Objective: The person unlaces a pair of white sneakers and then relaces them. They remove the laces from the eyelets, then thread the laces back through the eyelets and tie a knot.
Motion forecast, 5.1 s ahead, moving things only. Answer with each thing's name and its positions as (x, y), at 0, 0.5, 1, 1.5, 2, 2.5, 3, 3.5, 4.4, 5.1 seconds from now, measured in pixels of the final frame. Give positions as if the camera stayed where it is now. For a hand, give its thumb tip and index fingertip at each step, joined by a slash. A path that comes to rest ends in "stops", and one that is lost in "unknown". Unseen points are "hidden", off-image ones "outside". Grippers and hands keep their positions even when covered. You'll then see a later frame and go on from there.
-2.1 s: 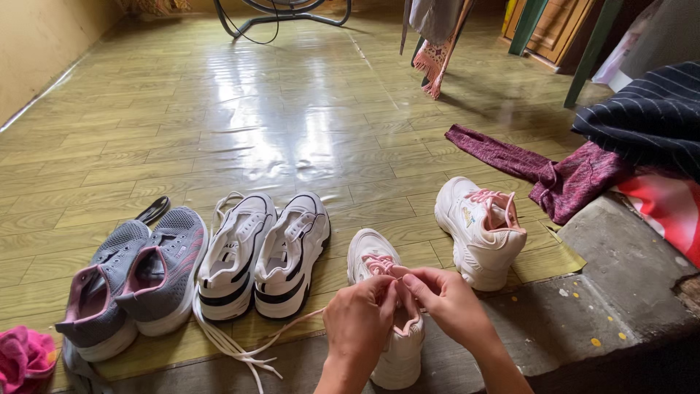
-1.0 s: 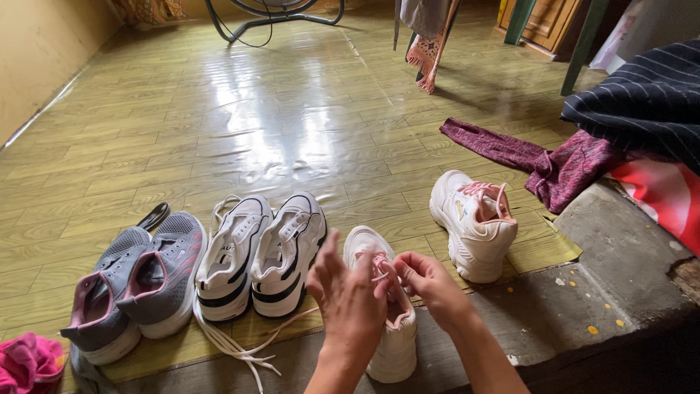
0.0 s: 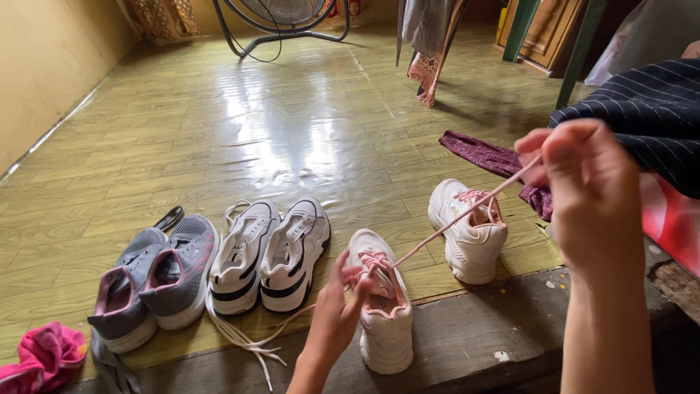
cream sneaker with pink lining: (380, 303) (377, 302) (376, 291) (376, 269) (375, 264) (374, 272) (373, 276) (377, 272) (478, 223) (494, 217)
cream sneaker with pink lining: (468, 231) (468, 231) (468, 231) (468, 231) (468, 231) (468, 231) (468, 231) (468, 231) (537, 205) (542, 203)
pink shoelace: (405, 258) (376, 267) (370, 268) (379, 262) (378, 253) (375, 264) (376, 276) (375, 270) (490, 193) (490, 193)
left hand: (368, 281)/(346, 252) (337, 275)/(345, 276) (362, 304)/(366, 300) (376, 287)/(372, 275) (384, 289)/(383, 280) (369, 304)/(362, 276) (366, 306)/(349, 309) (367, 297)/(367, 289) (467, 208)/(435, 205) (503, 222)/(472, 202)
right hand: (552, 136)/(541, 154) (433, 273)/(417, 282) (383, 285)/(384, 283) (391, 286)/(402, 240) (397, 286)/(390, 268) (381, 314)/(392, 310) (387, 309)/(385, 302) (379, 325)/(381, 321) (545, 233)/(554, 221) (548, 222)/(567, 198)

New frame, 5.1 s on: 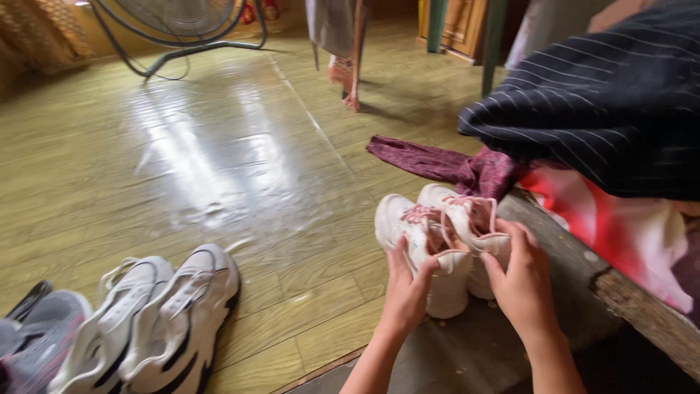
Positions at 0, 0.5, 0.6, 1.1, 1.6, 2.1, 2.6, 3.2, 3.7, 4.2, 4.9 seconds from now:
cream sneaker with pink lining: (423, 252) (413, 263) stops
white sneaker with black stripes: (109, 328) (109, 328) (112, 332) (144, 335) (261, 350) (268, 359) stops
white sneaker with black stripes: (180, 320) (180, 320) (188, 321) (221, 306) (318, 330) (309, 338) stops
white shoelace: (87, 286) (87, 286) (87, 286) (87, 286) (87, 286) outside (165, 354) (233, 361) (225, 371) (250, 327) (201, 295)
white shoelace: (95, 274) (95, 274) (95, 274) (95, 274) (95, 274) outside (153, 366) (215, 386) outside stops
left hand: (433, 258)/(399, 232) (92, 385)/(61, 352) outside/(67, 356) (131, 377)/(106, 377) outside outside outside/(184, 389) (195, 320)/(175, 302) (169, 386)/(181, 366) (189, 328)/(184, 329) (60, 204)/(88, 208)
right hand: (484, 251)/(502, 221) (188, 382)/(190, 341) outside/(140, 355) (215, 361)/(215, 343) outside/(338, 369) outside outside outside outside (272, 385)/(267, 377) (357, 296)/(360, 272)

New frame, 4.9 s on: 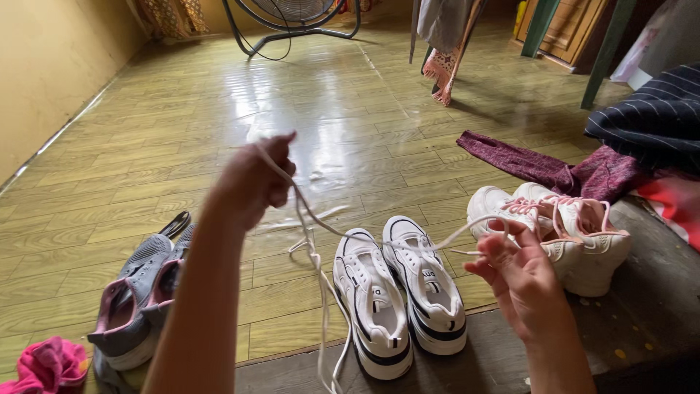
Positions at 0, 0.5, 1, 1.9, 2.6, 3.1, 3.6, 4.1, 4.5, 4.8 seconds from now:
white sneaker with black stripes: (423, 285) (423, 285) (423, 285) (430, 269) (433, 269) (435, 268) (437, 256) (435, 253) (437, 266) (434, 275)
white shoelace: (339, 233) (277, 135) (325, 168) (369, 205) (375, 205) (378, 207) (379, 203) (374, 198) (440, 150) (401, 182)
left hand: (284, 142)/(297, 148) (228, 61)/(193, 65) (278, 180)/(273, 192) (412, 241)/(415, 238) (416, 242)/(417, 239) (414, 240)/(411, 240) (415, 234)/(409, 230) (424, 255)/(409, 220) (427, 259)/(417, 223) (365, 217)/(371, 209)
right hand: (491, 244)/(489, 229) (486, 238)/(501, 241) (470, 196)/(478, 196) (429, 235)/(433, 228) (430, 236)/(438, 233) (425, 235)/(433, 222) (418, 242)/(413, 226) (409, 208)/(409, 208) (434, 26)/(425, 32) (462, 101)/(451, 104)

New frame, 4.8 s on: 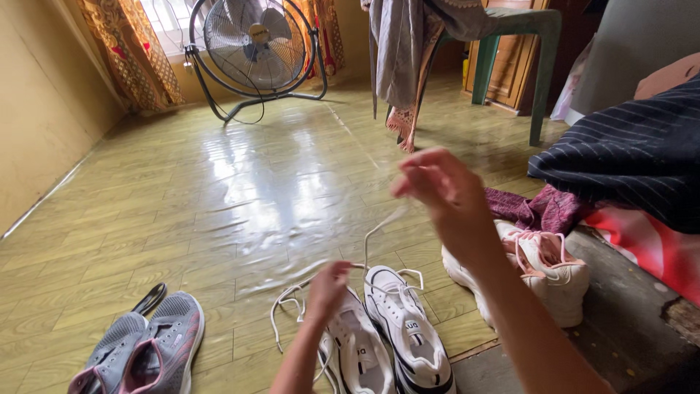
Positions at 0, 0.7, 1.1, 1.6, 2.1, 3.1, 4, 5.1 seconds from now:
white shoelace: (370, 241) (439, 311) (432, 314) (398, 222) (405, 231) (377, 286) (414, 259) (363, 276)
left hand: (344, 273)/(349, 263) (281, 226)/(277, 233) (356, 175)/(337, 136) (376, 302)/(374, 300) (376, 304)/(375, 298) (347, 250)/(348, 260) (375, 288)/(356, 304) (290, 156)/(309, 161)
right hand: (407, 172)/(400, 173) (456, 235)/(454, 224) (436, 266)/(428, 257) (394, 297)/(396, 294) (390, 300)/(389, 300) (396, 283)/(393, 282) (409, 283)/(415, 294) (438, 179)/(431, 182)

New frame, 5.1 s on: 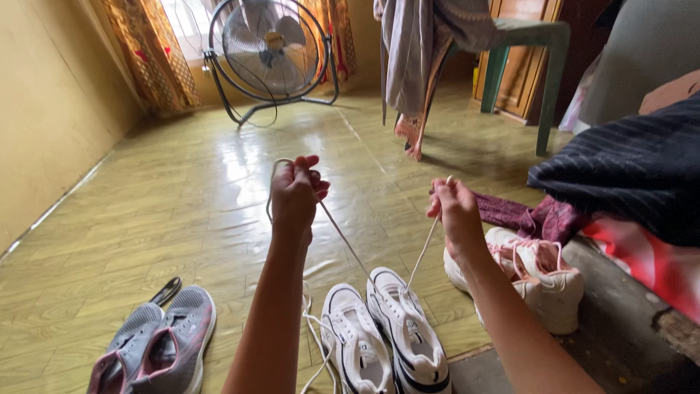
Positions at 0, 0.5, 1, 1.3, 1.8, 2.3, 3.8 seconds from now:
white shoelace: (366, 274) (417, 222) (417, 225) (395, 210) (392, 195) (402, 212) (385, 280)
left hand: (301, 159)/(318, 163) (346, 47)/(363, 54) (416, 36)/(409, 64) (384, 34)/(388, 54) (365, 49)/(372, 62) (386, 28)/(399, 47) (353, 248)/(336, 248)
right hand: (440, 183)/(434, 186) (415, 71)/(404, 86) (388, 103)/(392, 114) (388, 280)/(387, 273) (418, 264)/(412, 267) (386, 91)/(381, 98) (395, 348)/(400, 337)

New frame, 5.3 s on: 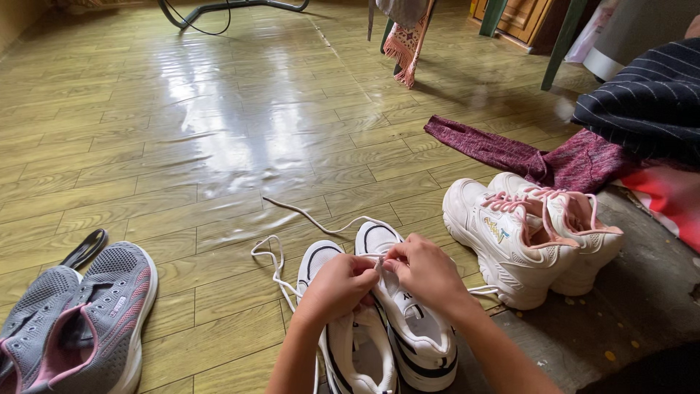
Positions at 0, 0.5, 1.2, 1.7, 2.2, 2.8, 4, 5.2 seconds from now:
white shoelace: (374, 257) (376, 251) (319, 231) (327, 252) (371, 231) (411, 218) (403, 267) (408, 258)
left hand: (377, 272)/(379, 286) (367, 256)/(364, 259) (343, 247)/(340, 215) (281, 246)/(288, 242) (346, 234)/(347, 234) (323, 237)/(317, 250) (401, 275)/(396, 273) (399, 274)/(398, 266)
right hand: (387, 263)/(389, 260) (398, 254)/(391, 248) (346, 221)/(338, 215) (374, 227)/(402, 241) (398, 201)/(390, 206) (557, 171)/(513, 186) (407, 279)/(401, 260) (423, 246)/(416, 247)

